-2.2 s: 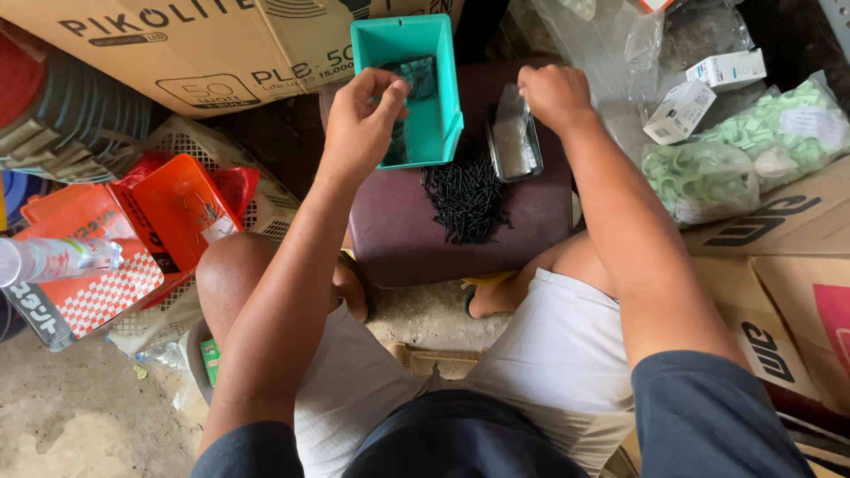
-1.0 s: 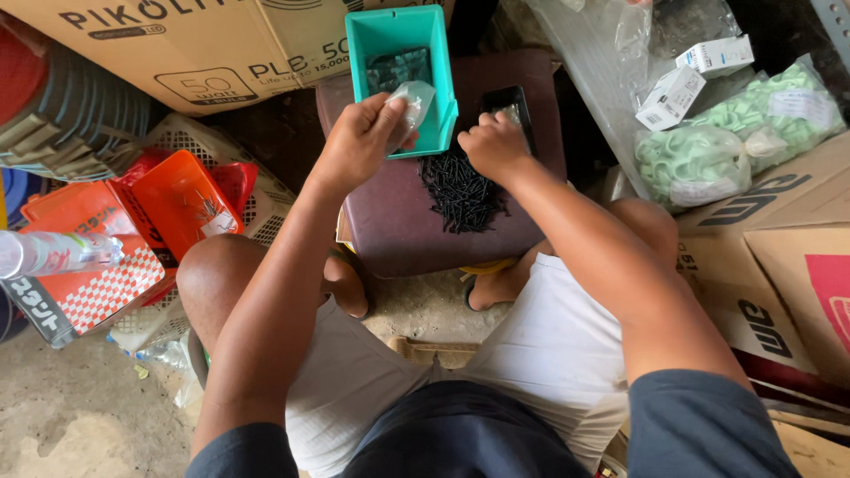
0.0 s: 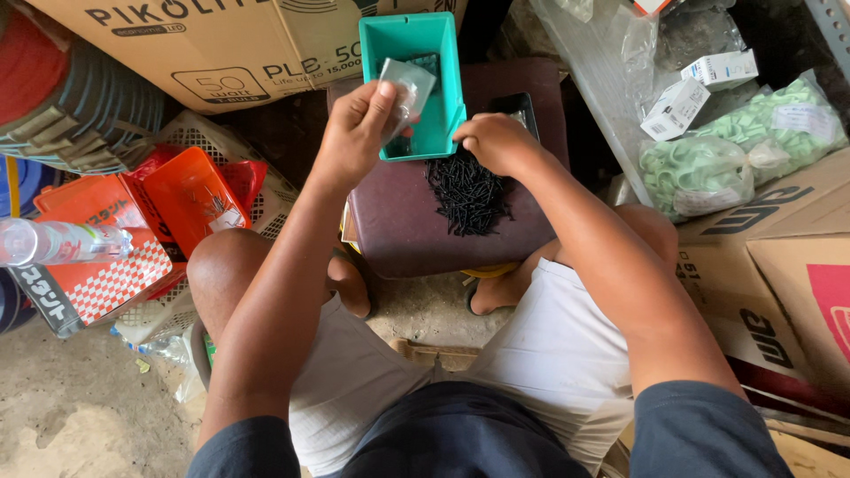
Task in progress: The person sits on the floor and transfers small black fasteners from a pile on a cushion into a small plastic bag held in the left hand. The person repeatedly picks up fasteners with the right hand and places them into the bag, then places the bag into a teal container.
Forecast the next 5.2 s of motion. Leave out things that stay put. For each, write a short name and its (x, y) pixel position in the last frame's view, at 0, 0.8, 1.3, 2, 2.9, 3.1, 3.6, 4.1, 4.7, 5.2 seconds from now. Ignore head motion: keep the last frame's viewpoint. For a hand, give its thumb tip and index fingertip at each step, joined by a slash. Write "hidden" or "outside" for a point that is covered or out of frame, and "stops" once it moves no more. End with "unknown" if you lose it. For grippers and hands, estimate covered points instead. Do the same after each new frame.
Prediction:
small clear plastic bag: (405, 94) (439, 121) (432, 111) (431, 110) (439, 103) (442, 104) (437, 108) (417, 98) (408, 91) (404, 86)
left hand: (390, 88)/(408, 109) (443, 124)/(433, 112) (440, 119)/(428, 111) (410, 99)/(433, 97) (411, 94)/(435, 84) (411, 95)/(435, 89) (408, 98)/(427, 96) (380, 85)/(401, 85) (372, 81)/(389, 81) (367, 76)/(384, 76)
right hand: (469, 137)/(457, 140) (480, 83)/(482, 74) (445, 125)/(452, 107) (465, 104)/(466, 97) (469, 100)/(453, 88) (459, 121)/(452, 112) (463, 128)/(451, 121) (462, 169)/(463, 171) (452, 177)/(454, 183) (463, 151)/(455, 155)

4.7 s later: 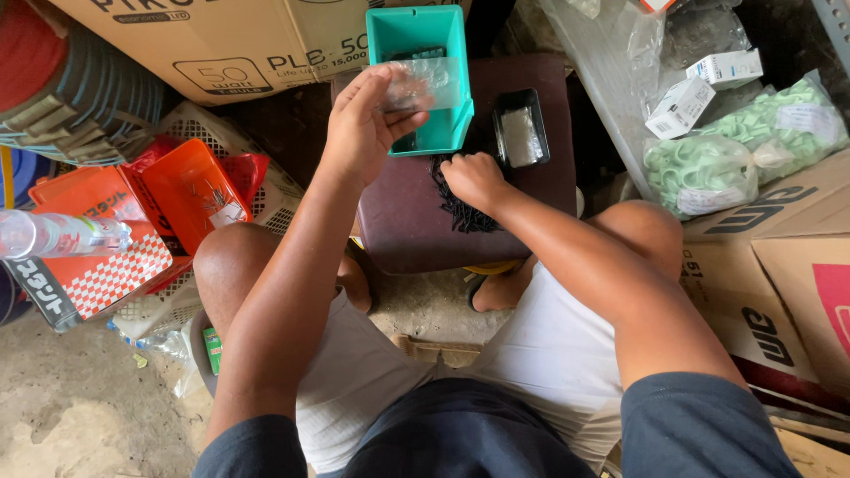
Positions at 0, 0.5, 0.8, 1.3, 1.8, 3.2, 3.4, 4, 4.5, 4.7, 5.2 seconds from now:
small clear plastic bag: (421, 84) (417, 79) (422, 77) (428, 82) (435, 81) (434, 88) (424, 83) (420, 82) (417, 76) (422, 77) (438, 87)
left hand: (385, 73)/(402, 73) (380, 68)/(397, 68) (383, 67)/(398, 68) (392, 71)/(408, 72) (403, 74)/(417, 77) (399, 76)/(410, 77) (388, 68)/(401, 73) (383, 70)/(396, 73) (379, 65)/(391, 68) (383, 67)/(397, 70) (405, 77)/(420, 79)
right hand: (457, 173)/(459, 178) (470, 146)/(461, 150) (487, 108)/(482, 101) (488, 73)/(496, 58) (473, 89)/(456, 80) (478, 103)/(470, 103) (475, 123)/(474, 121) (458, 168)/(459, 175) (454, 117)/(452, 109) (497, 69)/(503, 62) (475, 90)/(459, 81)

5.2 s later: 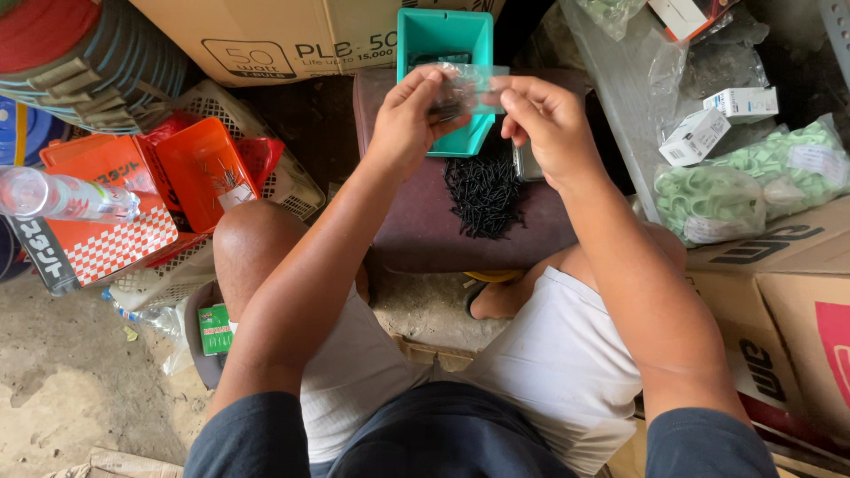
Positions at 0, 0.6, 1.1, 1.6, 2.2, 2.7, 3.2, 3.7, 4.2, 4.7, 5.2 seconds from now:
small clear plastic bag: (469, 89) (471, 95) (476, 96) (450, 79) (446, 85) (448, 81) (448, 78) (453, 81) (457, 83) (467, 97) (469, 91)
left hand: (437, 76)/(451, 79) (445, 81)/(453, 86) (446, 81)/(455, 85) (414, 67)/(427, 65) (415, 70)/(426, 72) (413, 68)/(424, 69) (412, 65)/(425, 70) (416, 68)/(431, 69) (417, 70)/(433, 75) (439, 81)/(455, 86) (434, 78)/(449, 78)
right hand: (506, 96)/(491, 85) (490, 126)/(478, 97) (482, 129)/(468, 107) (487, 136)/(489, 134) (464, 180)/(462, 183) (495, 175)/(495, 187) (498, 120)/(485, 85) (525, 73)/(532, 63) (504, 90)/(490, 83) (476, 121)/(459, 92) (479, 125)/(471, 103)

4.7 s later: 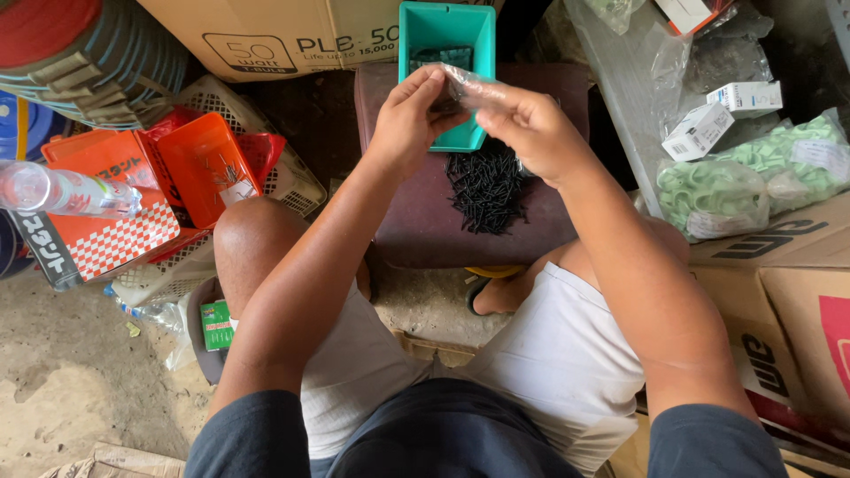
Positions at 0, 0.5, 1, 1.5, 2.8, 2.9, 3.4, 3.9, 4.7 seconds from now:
small clear plastic bag: (469, 90) (470, 85) (457, 80) (451, 75) (458, 77) (463, 79) (464, 87) (461, 80) (443, 94)
left hand: (440, 75)/(456, 80) (435, 71)/(450, 72) (417, 63)/(434, 62) (411, 60)/(427, 63) (418, 62)/(435, 65) (423, 65)/(440, 69) (437, 74)/(448, 76) (425, 67)/(438, 68) (413, 65)/(439, 69)
right hand: (477, 114)/(461, 85) (481, 119)/(472, 97) (497, 99)/(495, 106) (483, 164)/(491, 168) (518, 77)/(522, 68) (508, 82)/(507, 73) (480, 102)/(465, 80) (492, 105)/(484, 90) (509, 87)/(499, 89)

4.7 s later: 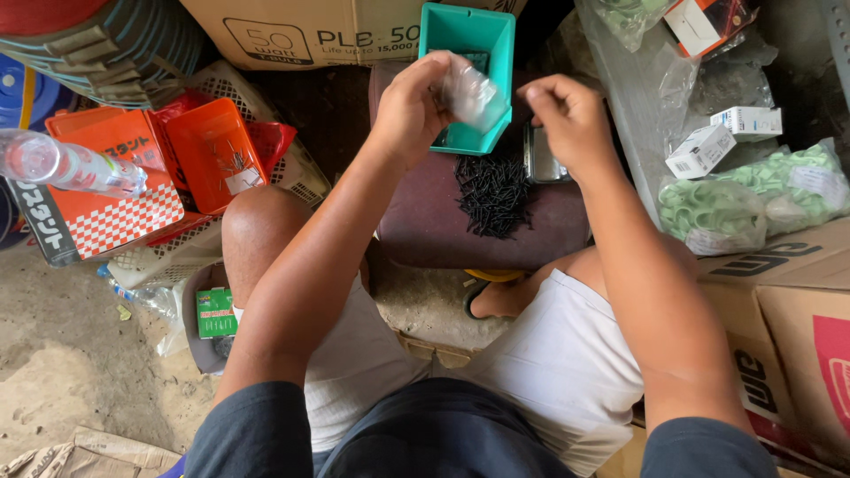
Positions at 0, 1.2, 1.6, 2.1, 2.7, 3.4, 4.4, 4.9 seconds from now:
small clear plastic bag: (469, 94) (464, 101) (465, 92) (461, 67) (483, 79) (478, 80) (450, 62) (458, 66)
left hand: (442, 63)/(467, 70) (450, 66)/(470, 80) (440, 63)/(459, 72) (423, 55)/(433, 60) (448, 66)/(460, 70) (443, 65)/(456, 67) (409, 50)/(420, 52) (419, 52)/(432, 58)
right hand: (532, 93)/(522, 94) (473, 181)/(471, 187) (480, 167)/(482, 173) (518, 88)/(508, 80) (527, 85)/(515, 76) (517, 94)/(506, 83) (494, 177)/(492, 189) (489, 119)/(485, 114)

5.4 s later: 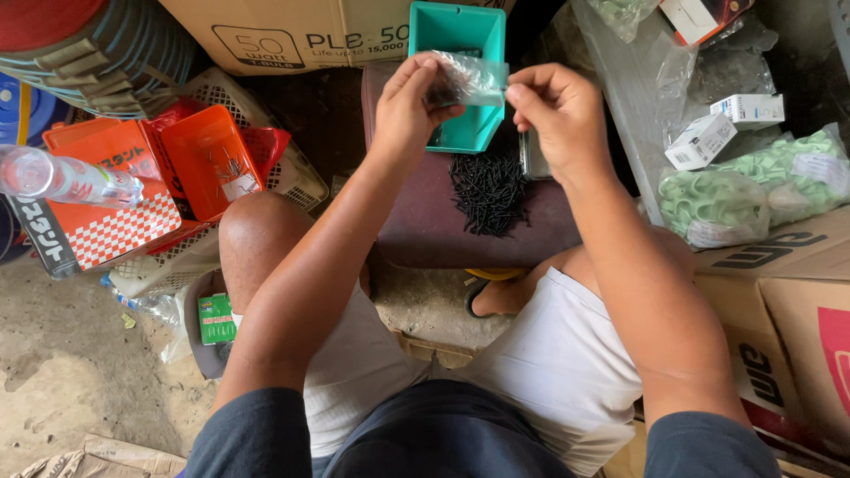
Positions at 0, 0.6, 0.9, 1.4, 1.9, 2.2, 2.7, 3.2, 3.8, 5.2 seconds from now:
small clear plastic bag: (467, 80) (477, 90) (480, 94) (480, 87) (459, 79) (454, 78) (454, 75) (450, 69) (455, 110) (456, 105)
small black fastener: hidden hidden hidden hidden hidden hidden hidden (481, 116) (512, 117) (496, 120)
left hand: (431, 64)/(443, 67) (464, 84)/(463, 78) (470, 90)/(471, 85) (457, 76)/(465, 73) (421, 57)/(437, 67) (416, 58)/(428, 69) (415, 55)/(426, 66) (413, 52)/(424, 57) (441, 57)/(462, 77) (443, 57)/(460, 72)
right hand: (511, 90)/(510, 85) (492, 92)/(513, 96) (492, 88)/(513, 95) (484, 106)/(476, 85) (519, 88)/(515, 96) (477, 164)/(481, 171) (483, 181)/(485, 183) (486, 127)/(494, 120) (521, 93)/(519, 91) (508, 108)/(512, 103)

